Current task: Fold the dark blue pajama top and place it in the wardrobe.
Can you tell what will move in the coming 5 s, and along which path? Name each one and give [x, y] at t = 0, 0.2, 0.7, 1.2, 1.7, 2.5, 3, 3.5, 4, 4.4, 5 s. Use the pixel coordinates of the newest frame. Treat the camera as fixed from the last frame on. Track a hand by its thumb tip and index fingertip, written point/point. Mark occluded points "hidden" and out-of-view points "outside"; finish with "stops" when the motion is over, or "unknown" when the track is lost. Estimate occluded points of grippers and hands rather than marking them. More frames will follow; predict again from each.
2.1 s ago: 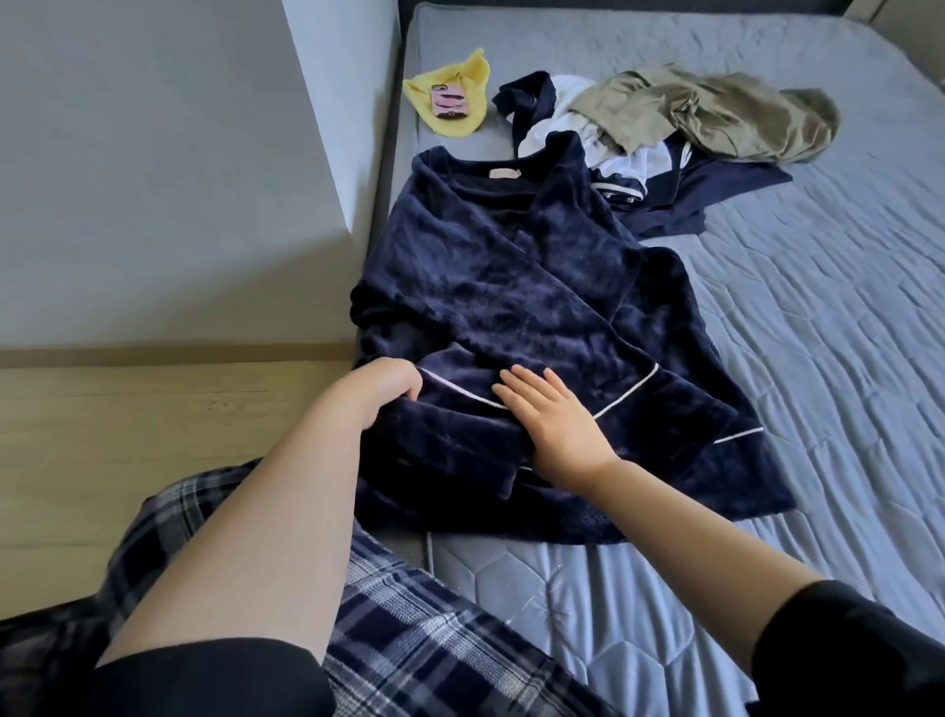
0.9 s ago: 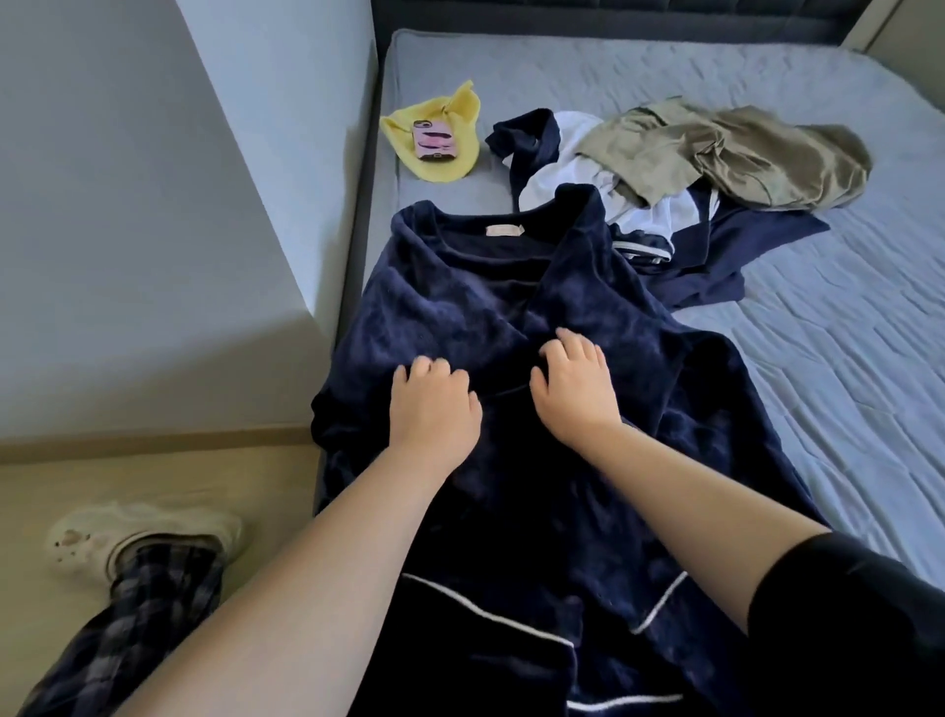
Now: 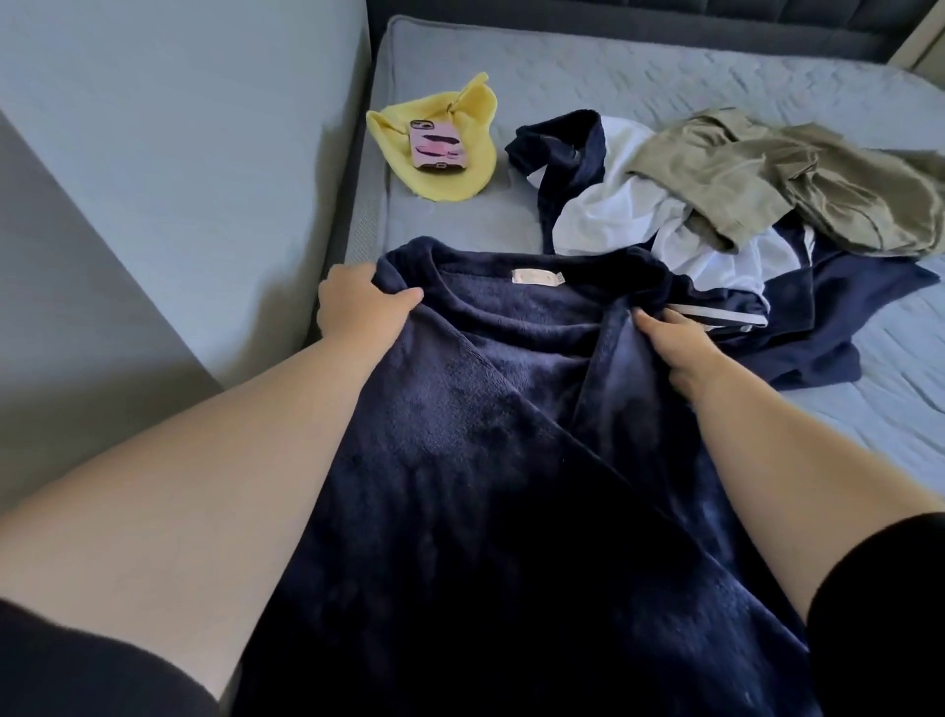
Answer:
dark blue pajama top: [517, 488] [525, 494] [612, 643] outside [610, 713] [580, 671] [580, 671] [580, 671] [588, 654] outside outside
left hand: [419, 285]/[393, 289] [409, 269]/[393, 265] [348, 524]/[383, 467] [334, 710]/[337, 652] outside [476, 566]/[471, 494] [450, 505]/[420, 426] [510, 483]/[491, 394] [418, 514]/[423, 449] [386, 490]/[431, 439] outside
right hand: [628, 307]/[628, 305] [633, 320]/[629, 314] [846, 425]/[860, 431] [860, 602]/[823, 605] [863, 643]/[851, 653] [687, 540]/[724, 468] [687, 474]/[705, 418] [634, 497]/[577, 383] [686, 484]/[650, 452] [878, 444]/[847, 404] outside

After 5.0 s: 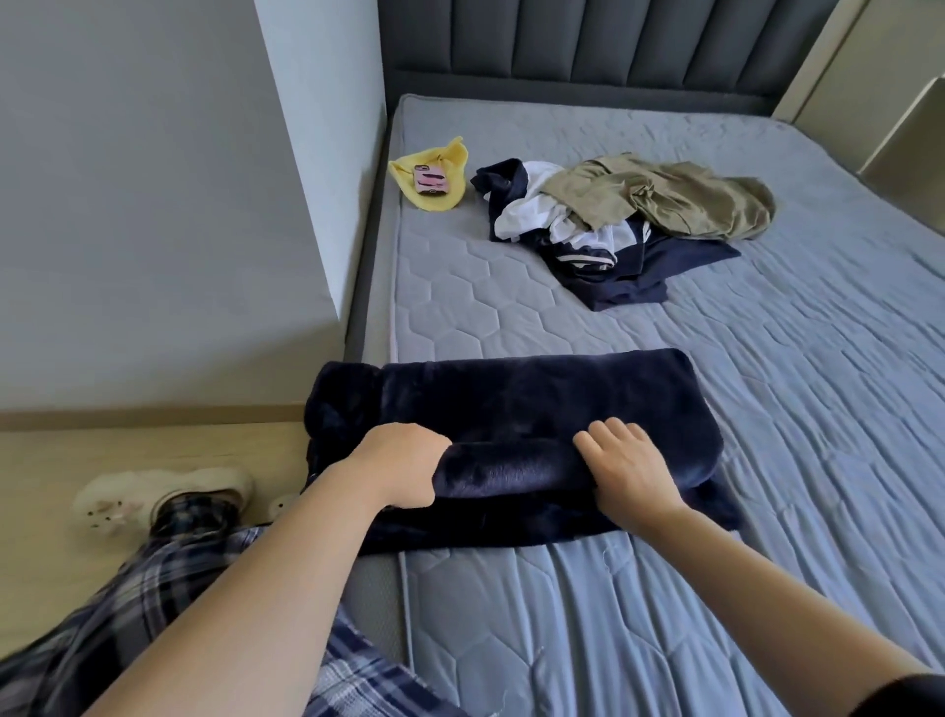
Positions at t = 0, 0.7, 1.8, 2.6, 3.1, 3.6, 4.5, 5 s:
dark blue pajama top: [520, 444] [516, 454] [516, 454] [516, 454] [516, 454] [515, 453] [411, 467] [466, 455]
left hand: [422, 479]/[427, 472] [502, 432]/[492, 380] [426, 406]/[418, 375] [297, 419]/[290, 420] [418, 427]/[389, 388] [366, 420]/[345, 434] [279, 341]/[265, 332] [464, 357]/[451, 355]
right hand: [618, 480]/[594, 456] [546, 402]/[539, 373] [496, 402]/[501, 356] [462, 419]/[467, 384] [467, 420]/[468, 384] [461, 423]/[467, 384] [397, 378]/[380, 393] [475, 393]/[446, 410]

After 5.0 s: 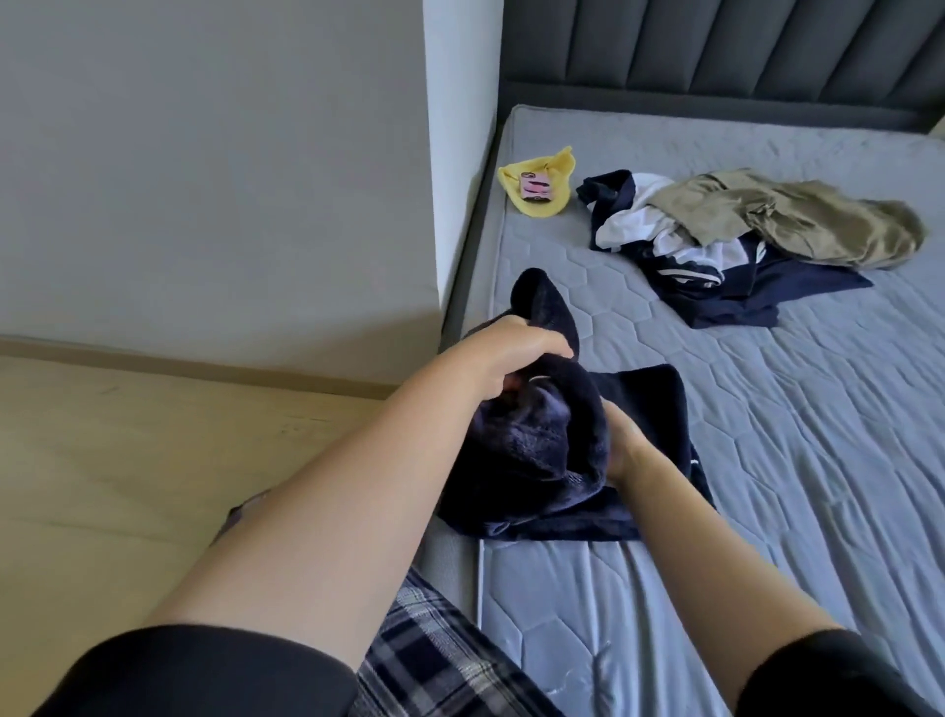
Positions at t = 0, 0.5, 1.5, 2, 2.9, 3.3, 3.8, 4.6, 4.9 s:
dark blue pajama top: [561, 444] [584, 443] [607, 446] [607, 446] [610, 448] [570, 424] [432, 319] [128, 468] [144, 433]
left hand: [572, 351]/[557, 349] [575, 376]/[593, 367] [634, 434]/[625, 382] [596, 412]/[585, 366] [593, 414]/[593, 371] [495, 396]/[479, 381] [403, 360]/[436, 360] [81, 466]/[108, 462] [104, 440]/[117, 432]
right hand: [573, 389]/[544, 401] [613, 433]/[600, 425] [657, 387]/[645, 364] [639, 366]/[630, 358] [659, 412]/[657, 443] [608, 367]/[611, 395] [389, 262]/[435, 277] [90, 393]/[164, 402] [136, 390]/[174, 396]

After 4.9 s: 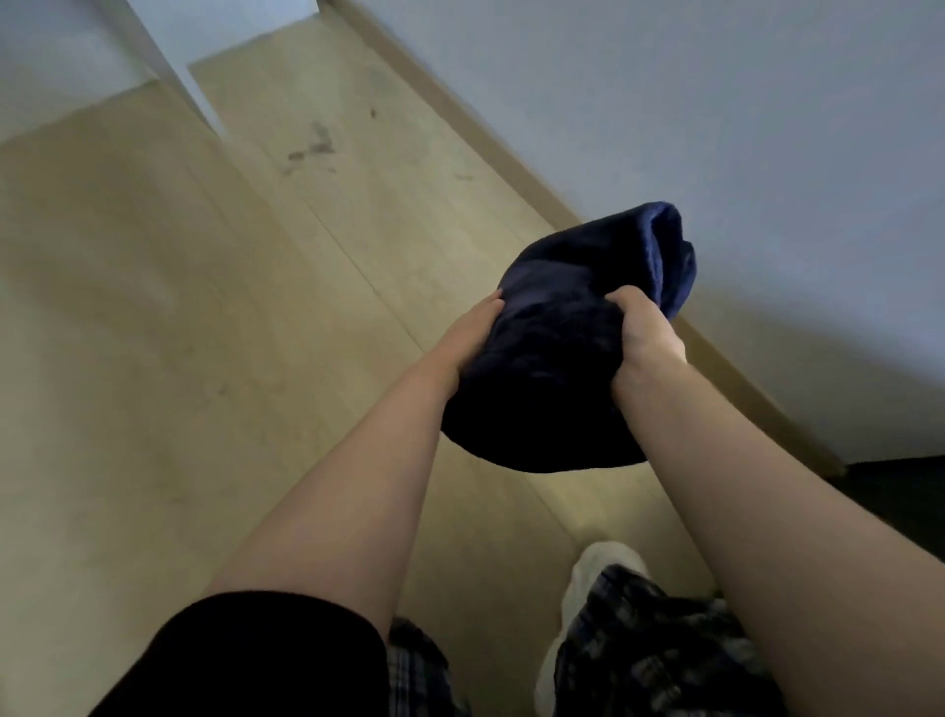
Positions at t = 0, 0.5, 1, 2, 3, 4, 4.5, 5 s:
dark blue pajama top: [561, 347] [546, 185] hidden hidden hidden hidden hidden hidden
left hand: [502, 306]/[507, 292] [476, 161]/[504, 161] unknown
right hand: [599, 295]/[614, 316] [559, 163]/[563, 208] unknown

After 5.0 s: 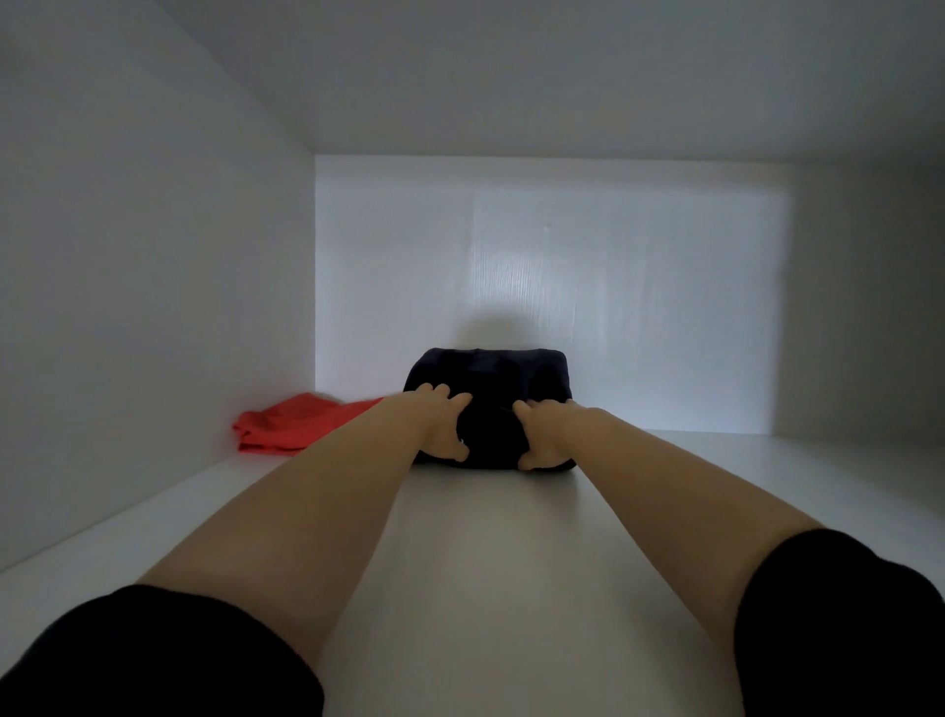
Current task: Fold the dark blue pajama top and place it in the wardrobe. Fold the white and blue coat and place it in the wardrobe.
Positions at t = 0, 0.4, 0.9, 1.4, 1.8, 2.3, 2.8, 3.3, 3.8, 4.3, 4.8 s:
dark blue pajama top: [492, 404] [496, 428] [496, 428] [496, 428] hidden hidden hidden hidden hidden hidden hidden
left hand: [465, 451]/[468, 388] [483, 455]/[481, 368] outside/[934, 551] unknown
right hand: [517, 461]/[517, 411] [549, 448]/[544, 381] outside unknown

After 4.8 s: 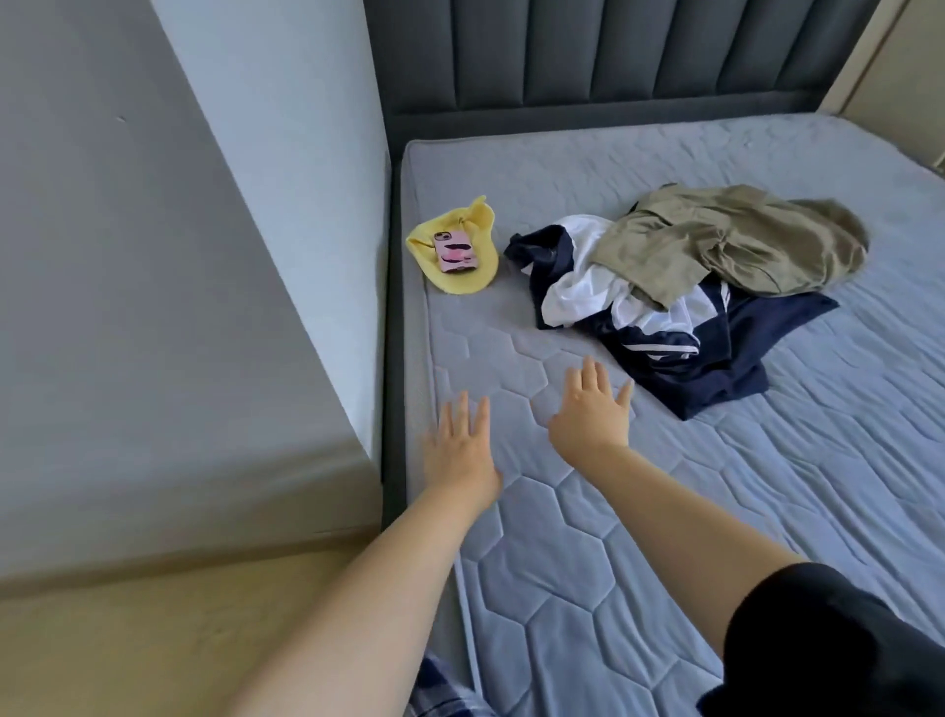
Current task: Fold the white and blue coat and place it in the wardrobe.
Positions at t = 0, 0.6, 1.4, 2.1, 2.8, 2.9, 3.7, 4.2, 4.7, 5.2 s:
white and blue coat: [598, 288] [598, 288] [592, 301] [567, 362] [546, 351] [540, 348] [429, 264] [444, 359] [395, 369] [455, 380]
left hand: [494, 459]/[479, 389] [554, 501]/[535, 422] [551, 503]/[538, 418] [490, 475]/[496, 447] [498, 226]/[477, 307] [434, 162]/[393, 269] [149, 159]/[190, 221] [194, 234]/[209, 271] [195, 357]/[71, 345] [226, 285]/[259, 305]
right hand: [563, 410]/[572, 366] [621, 376]/[627, 328] [563, 380]/[557, 382] [539, 452]/[557, 485] [512, 360]/[555, 355] [484, 313]/[553, 327] outside [344, 81]/[314, 96] [464, 294]/[452, 311] [162, 98]/[207, 177]

